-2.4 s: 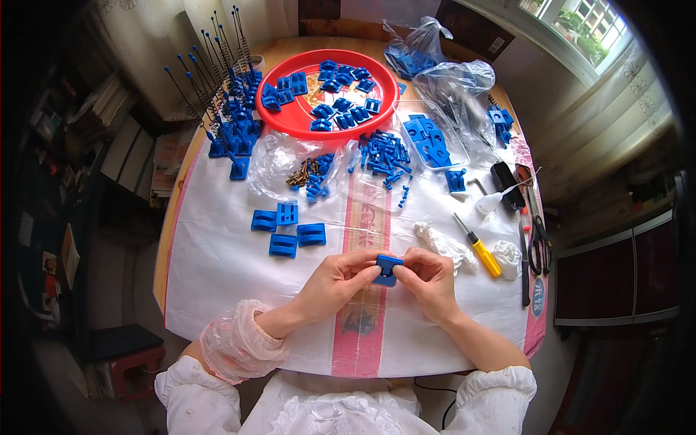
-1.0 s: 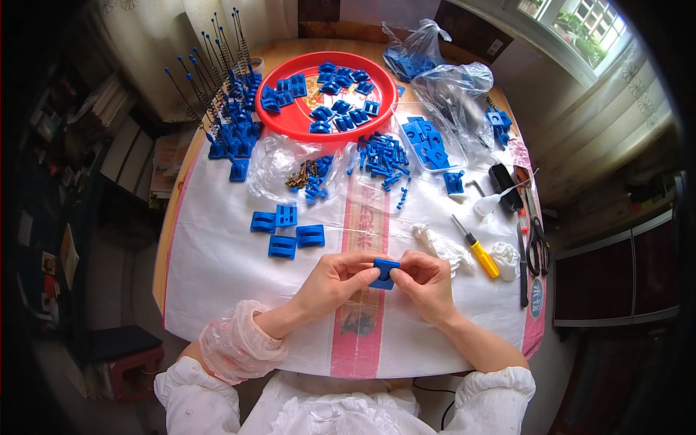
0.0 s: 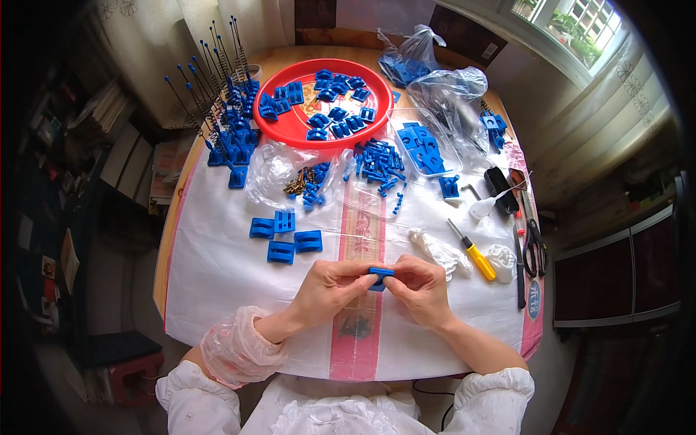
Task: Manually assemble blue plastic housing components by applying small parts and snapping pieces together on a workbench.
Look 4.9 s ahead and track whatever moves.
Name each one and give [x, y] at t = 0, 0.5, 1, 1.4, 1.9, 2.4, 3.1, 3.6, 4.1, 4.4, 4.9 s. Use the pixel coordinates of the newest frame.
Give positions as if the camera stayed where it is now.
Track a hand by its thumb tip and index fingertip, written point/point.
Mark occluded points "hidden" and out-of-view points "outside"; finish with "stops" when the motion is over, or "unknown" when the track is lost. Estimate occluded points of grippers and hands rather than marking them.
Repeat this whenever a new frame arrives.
blue plastic housing with cover plate: [380, 278] [372, 273] [376, 280] [379, 277] [404, 251] [382, 231] stops
blue ribbed plastic housing: [308, 241] [308, 241] [308, 241] [308, 241] [308, 241] [308, 241] [308, 241] [309, 239] [360, 250] [360, 248] [345, 252]
left hand: [370, 279]/[383, 269] [369, 268]/[375, 251] [373, 278]/[377, 256] [373, 273]/[374, 249] [354, 253]/[356, 239] [345, 247]/[351, 239] [309, 230]/[311, 221] [311, 251]/[309, 229] [352, 246]/[365, 239] [347, 236]/[368, 239] [342, 254]/[344, 239]
right hand: [386, 280]/[383, 272] [376, 298]/[394, 247] [379, 295]/[385, 262] [382, 291]/[391, 261] [408, 264]/[413, 237] [387, 249]/[389, 221] [402, 261]/[407, 224] [411, 257]/[411, 242] [412, 259]/[411, 249] [413, 260]/[411, 249] [447, 243]/[450, 233]

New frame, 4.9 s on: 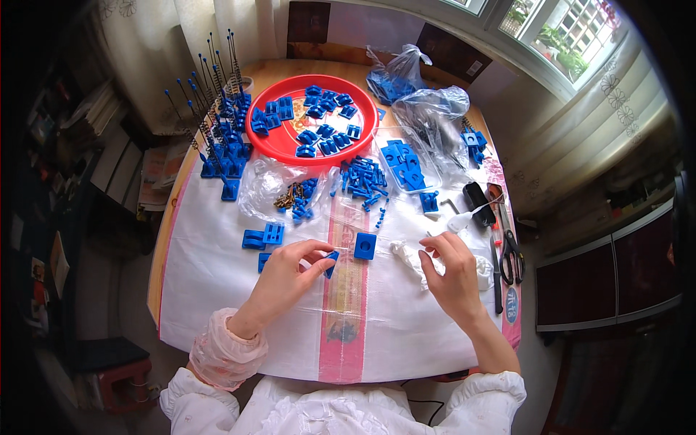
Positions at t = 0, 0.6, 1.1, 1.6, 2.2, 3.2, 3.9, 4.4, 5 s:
blue ribbed plastic housing: [331, 263] [316, 264] stops
flat blue plate with round hole: hidden hidden [403, 179] [379, 273] [366, 287] [364, 291] [362, 284] stops
left hand: [328, 264]/[329, 250] [323, 268]/[315, 249] [311, 258]/[313, 251] [339, 278]/[346, 275] [357, 281]/[378, 283] [357, 286]/[357, 287] [354, 278]/[373, 281] [349, 274]/[370, 276] [349, 273]/[369, 272]
right hand: [425, 254]/[428, 245] [411, 181]/[416, 167] [400, 191]/[404, 170] [379, 288]/[375, 248] [371, 301]/[374, 259] [366, 305]/[371, 278] [440, 269]/[450, 246] [509, 230]/[516, 218] [459, 227]/[468, 220]

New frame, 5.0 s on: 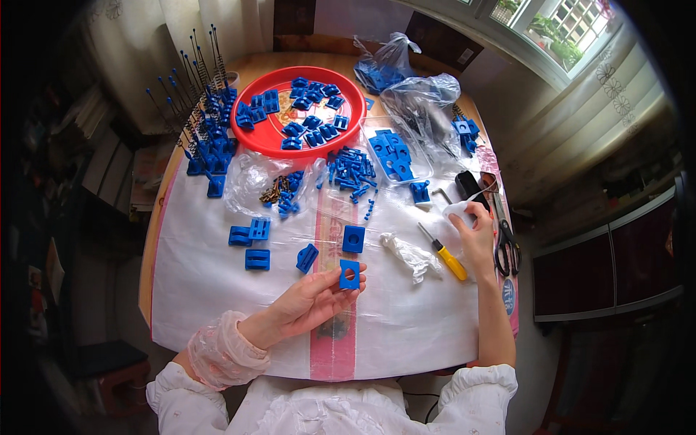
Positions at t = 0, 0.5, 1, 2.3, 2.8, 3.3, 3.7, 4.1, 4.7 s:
flat blue plate with round hole: [349, 274] [340, 263] [341, 262] [348, 271] stops
white glue bottle with thin nozzle: [457, 212] [440, 236] [442, 240] [442, 249] stops
left hand: [338, 267]/[359, 266] [327, 255]/[352, 257] [325, 254]/[352, 256] [335, 263]/[359, 264] stops
right hand: [453, 218]/[461, 211] [445, 238]/[441, 234] [453, 235]/[445, 239] [453, 243]/[445, 246] stops

